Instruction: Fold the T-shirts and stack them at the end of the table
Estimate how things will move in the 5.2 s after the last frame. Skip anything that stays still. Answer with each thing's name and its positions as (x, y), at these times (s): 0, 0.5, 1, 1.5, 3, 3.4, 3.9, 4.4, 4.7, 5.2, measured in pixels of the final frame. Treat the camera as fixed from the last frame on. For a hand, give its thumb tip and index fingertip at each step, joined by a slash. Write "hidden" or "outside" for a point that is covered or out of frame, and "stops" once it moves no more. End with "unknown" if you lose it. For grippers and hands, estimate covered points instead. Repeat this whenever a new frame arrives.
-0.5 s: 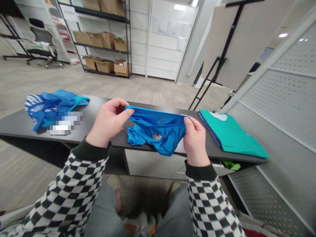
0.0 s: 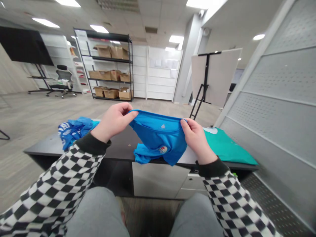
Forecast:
blue marathon T-shirt: (159, 140) (162, 155) (147, 174) (147, 166) (149, 156) (150, 154) (149, 151) (150, 151) (153, 151) (163, 151)
left hand: (138, 113)/(133, 117) (128, 101)/(114, 110) (117, 118)/(105, 111) (122, 106)/(106, 107) (142, 126)/(137, 127) (141, 123)/(138, 123) (134, 133)/(133, 132) (129, 131)/(129, 131) (128, 135)/(130, 135) (138, 152)/(141, 150)
right hand: (181, 120)/(178, 124) (189, 102)/(196, 112) (203, 94)/(212, 102) (190, 121)/(205, 118) (165, 126)/(167, 128) (168, 125)/(169, 125) (176, 136)/(177, 134) (183, 136)/(185, 136) (184, 140)/(184, 141) (192, 142)/(197, 142)

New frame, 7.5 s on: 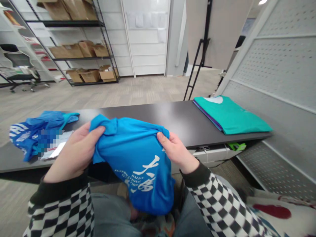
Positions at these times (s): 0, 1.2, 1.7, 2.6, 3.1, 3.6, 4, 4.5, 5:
blue marathon T-shirt: (138, 161) (144, 152) (146, 150) (143, 157) (147, 159) (145, 169) (149, 176) (147, 168) (150, 163)
left hand: (114, 135)/(117, 132) (117, 130)/(116, 132) (116, 133)/(116, 136) (106, 138)/(104, 137) (113, 143)/(107, 139) (113, 153)/(109, 150) (110, 149)/(110, 148) (101, 140)/(101, 137) (110, 136)/(110, 135)
right hand: (157, 134)/(149, 139) (170, 132)/(170, 133) (178, 123)/(179, 126) (178, 123)/(179, 125) (180, 123)/(182, 126) (181, 133)/(183, 134) (176, 143)/(180, 146) (181, 131)/(183, 132) (183, 128)/(186, 127)

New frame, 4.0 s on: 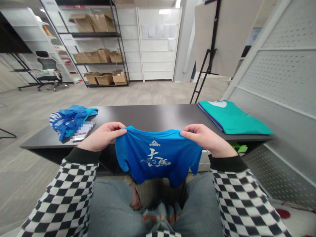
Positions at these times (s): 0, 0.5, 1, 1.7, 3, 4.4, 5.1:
blue marathon T-shirt: (157, 156) (156, 149) (158, 147) (159, 149) (159, 137) (159, 133) (159, 133)
left hand: (129, 131)/(127, 133) (124, 124)/(122, 123) (129, 123)/(128, 123) (135, 129)/(137, 123) (149, 107)/(148, 109) unknown
right hand: (180, 132)/(183, 137) (184, 123)/(186, 125) (186, 121)/(189, 121) (186, 124)/(180, 119) (167, 107)/(168, 108) (181, 108)/(182, 108) (186, 109)/(190, 114)

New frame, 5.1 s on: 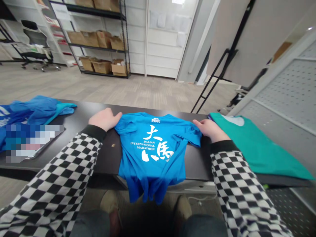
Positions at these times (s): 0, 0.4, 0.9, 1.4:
left hand: (121, 115)/(113, 118) (120, 125)/(112, 128) (101, 121)/(103, 119) (103, 117)/(100, 114)
right hand: (193, 122)/(197, 129) (190, 139)/(200, 139) (202, 125)/(203, 126) (204, 123)/(203, 124)

